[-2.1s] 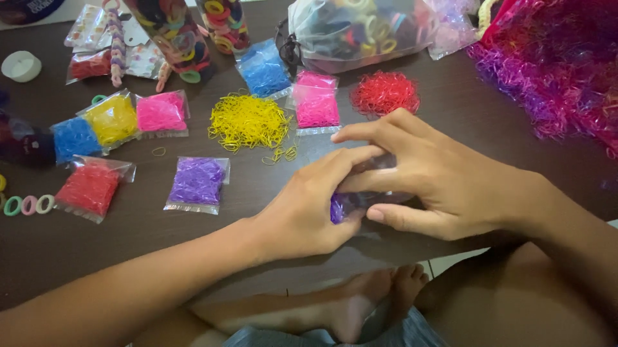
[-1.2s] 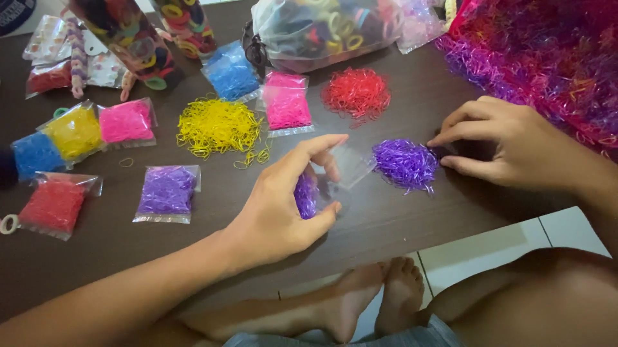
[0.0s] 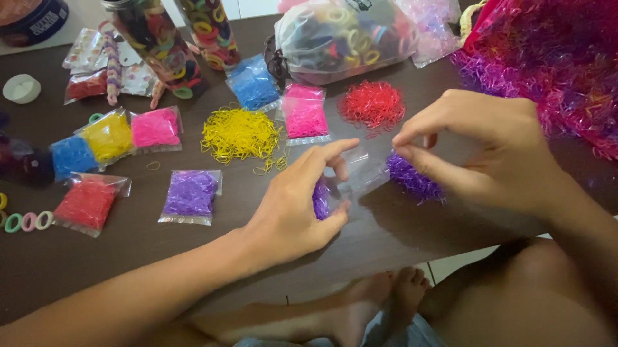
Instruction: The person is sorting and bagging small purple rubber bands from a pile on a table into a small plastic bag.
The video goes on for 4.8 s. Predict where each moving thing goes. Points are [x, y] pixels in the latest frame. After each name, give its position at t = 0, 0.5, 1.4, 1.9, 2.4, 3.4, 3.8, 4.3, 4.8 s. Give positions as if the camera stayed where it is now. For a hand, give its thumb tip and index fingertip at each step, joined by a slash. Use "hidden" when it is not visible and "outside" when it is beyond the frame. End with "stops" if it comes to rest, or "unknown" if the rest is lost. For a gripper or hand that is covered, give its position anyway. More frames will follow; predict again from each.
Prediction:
small clear plastic bag of purple rubber bands: [343, 186] [347, 190] [353, 194] [347, 198] [345, 196] [342, 190] [346, 192] stops
small purple rubber band: [394, 147] [371, 170] hidden hidden hidden hidden hidden hidden hidden
left hand: [339, 207]/[354, 144] [341, 215]/[355, 140] [343, 215]/[360, 143] [345, 214]/[355, 149] [343, 217]/[359, 147] [341, 215]/[355, 147] [343, 217]/[359, 150] stops
right hand: [409, 154]/[402, 143] [387, 178]/[382, 167] [410, 180]/[389, 171] [369, 210]/[340, 204] [375, 212]/[344, 199] [420, 168]/[416, 159] [422, 164]/[417, 156] [430, 153]/[423, 145] [435, 146]/[427, 136]

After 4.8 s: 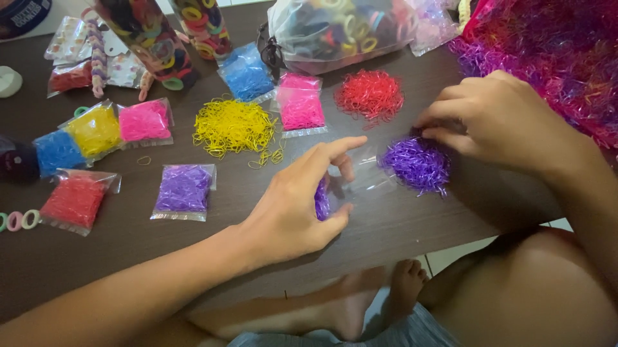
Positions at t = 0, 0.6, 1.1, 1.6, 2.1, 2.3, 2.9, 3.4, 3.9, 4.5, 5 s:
small purple rubber band: [416, 132] [421, 135] [429, 120] [376, 157] [381, 161] [380, 164] hidden hidden hidden hidden hidden
left hand: [342, 212]/[361, 143] [344, 212]/[364, 143] [343, 213]/[362, 141] [342, 211]/[353, 130] [344, 212]/[357, 133] [344, 211]/[358, 134] [344, 214]/[356, 136] [344, 212]/[356, 135] [338, 209]/[353, 131] [338, 212]/[356, 132] [337, 210]/[350, 129]
right hand: [433, 137]/[426, 127] [440, 140]/[434, 129] [448, 126]/[444, 118] [398, 154]/[386, 152] [400, 160]/[393, 161] [395, 157]/[388, 161] [386, 176]/[367, 170] [400, 179]/[378, 172] [395, 214]/[344, 190] [377, 224]/[338, 202] [454, 136]/[411, 124]

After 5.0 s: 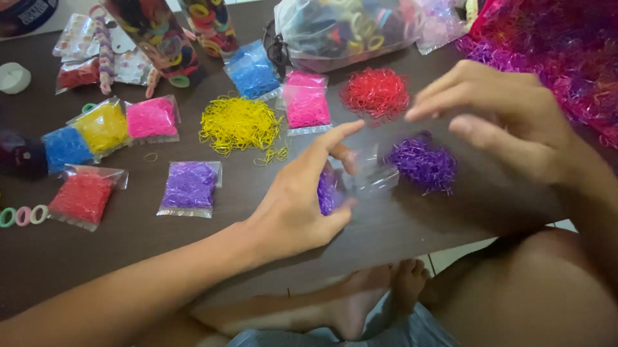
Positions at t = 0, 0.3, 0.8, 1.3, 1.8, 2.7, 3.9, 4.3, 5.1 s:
small clear plastic bag of purple rubber bands: [349, 182] [349, 181] [348, 181] [350, 181] [350, 184] [349, 190] [377, 167] stops
small purple rubber band: hidden hidden [447, 158] [455, 140] [419, 151] hidden hidden hidden hidden
left hand: [342, 209]/[357, 128] [343, 208]/[358, 127] [343, 209]/[357, 129] [345, 208]/[362, 130] [344, 208]/[363, 130] [343, 210]/[364, 132] [361, 181]/[369, 158] [358, 174]/[366, 151] [360, 178]/[370, 155]
right hand: [460, 135]/[418, 123] [476, 131]/[439, 116] [463, 165]/[451, 157] [472, 148]/[467, 138] [435, 159]/[428, 149] [383, 224]/[358, 201] [419, 197]/[389, 192] [415, 187]/[396, 176] [411, 200]/[393, 180]

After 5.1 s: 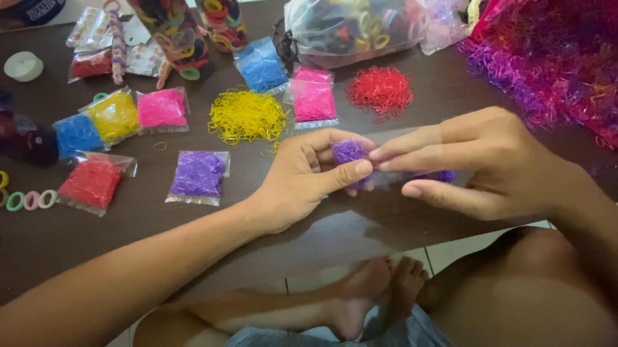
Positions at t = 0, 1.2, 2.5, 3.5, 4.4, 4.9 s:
small clear plastic bag of purple rubber bands: [377, 160] [367, 172] [394, 152] [387, 161] [391, 157] [393, 162]
left hand: [363, 171]/[373, 150] [368, 181]/[372, 171] [361, 166]/[370, 155] [365, 172]/[370, 158] [363, 173]/[370, 160] [364, 171]/[374, 163]
right hand: [412, 194]/[395, 174] [391, 199]/[386, 192] [410, 190]/[384, 172] [402, 199]/[379, 157] [405, 192]/[389, 160] [412, 166]/[376, 153]

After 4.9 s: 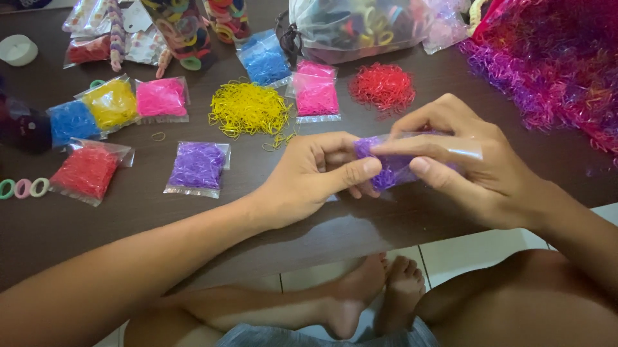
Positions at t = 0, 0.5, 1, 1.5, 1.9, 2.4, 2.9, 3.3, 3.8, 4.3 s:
small clear plastic bag of purple rubber bands: [398, 162] [399, 169] [398, 166] [398, 171] [401, 170] [399, 176] [396, 181] [398, 176] [395, 161] [394, 161]
left hand: [369, 170]/[378, 162] [367, 173]/[376, 157] [367, 171]/[376, 155] [369, 178]/[378, 161] [371, 180]/[379, 165] [372, 185]/[381, 167] [372, 190]/[380, 179] [373, 197]/[385, 163] [371, 183]/[378, 156] [370, 190]/[378, 147]
right hand: [418, 166]/[381, 152] [418, 177]/[379, 160] [414, 188]/[390, 169] [413, 192]/[379, 163] [427, 178]/[401, 157] [409, 200]/[376, 170] [402, 190]/[369, 187] [410, 178]/[375, 170] [426, 167]/[406, 168] [431, 164]/[404, 168]

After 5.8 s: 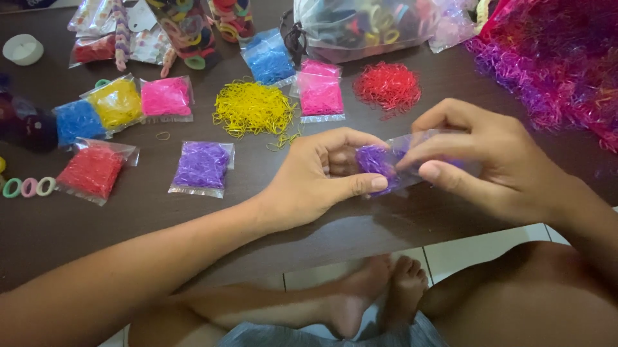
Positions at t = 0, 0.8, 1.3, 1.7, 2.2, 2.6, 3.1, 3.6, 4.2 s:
small clear plastic bag of purple rubber bands: [396, 164] [395, 169] [396, 169] [397, 171] [398, 173] [398, 171] [400, 167] [400, 162] [401, 200]
left hand: [376, 188]/[384, 150] [377, 191]/[386, 158] [378, 192]/[388, 157] [380, 191]/[389, 156] [379, 191]/[390, 159] [381, 190]/[390, 155] [380, 191]/[389, 156] [380, 186]/[387, 149] [380, 199]/[388, 196]
right hand: [429, 174]/[407, 169] [425, 196]/[390, 174] [428, 188]/[389, 162] [437, 174]/[407, 153] [416, 195]/[386, 169] [418, 192]/[403, 185] [428, 191]/[405, 192] [449, 183]/[432, 168] [436, 193]/[434, 196]

